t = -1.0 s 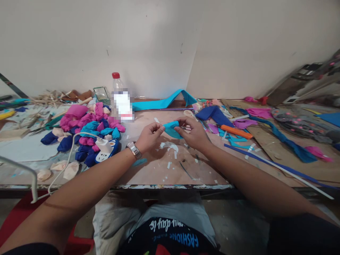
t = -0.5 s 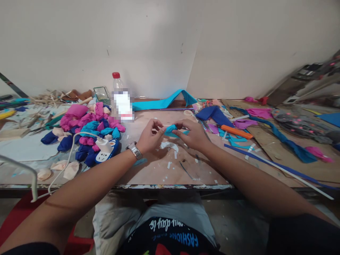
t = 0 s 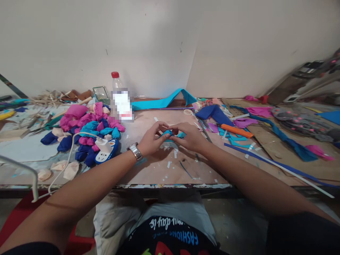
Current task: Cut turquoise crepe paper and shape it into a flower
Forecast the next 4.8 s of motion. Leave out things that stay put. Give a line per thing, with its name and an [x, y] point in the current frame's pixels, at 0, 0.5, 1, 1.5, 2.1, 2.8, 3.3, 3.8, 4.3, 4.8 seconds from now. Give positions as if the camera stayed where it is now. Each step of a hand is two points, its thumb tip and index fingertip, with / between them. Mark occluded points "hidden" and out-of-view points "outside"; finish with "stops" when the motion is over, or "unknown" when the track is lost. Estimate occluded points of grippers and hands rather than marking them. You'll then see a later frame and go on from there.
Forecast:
right hand: [169, 137]/[168, 130] [170, 134]/[173, 132] stops

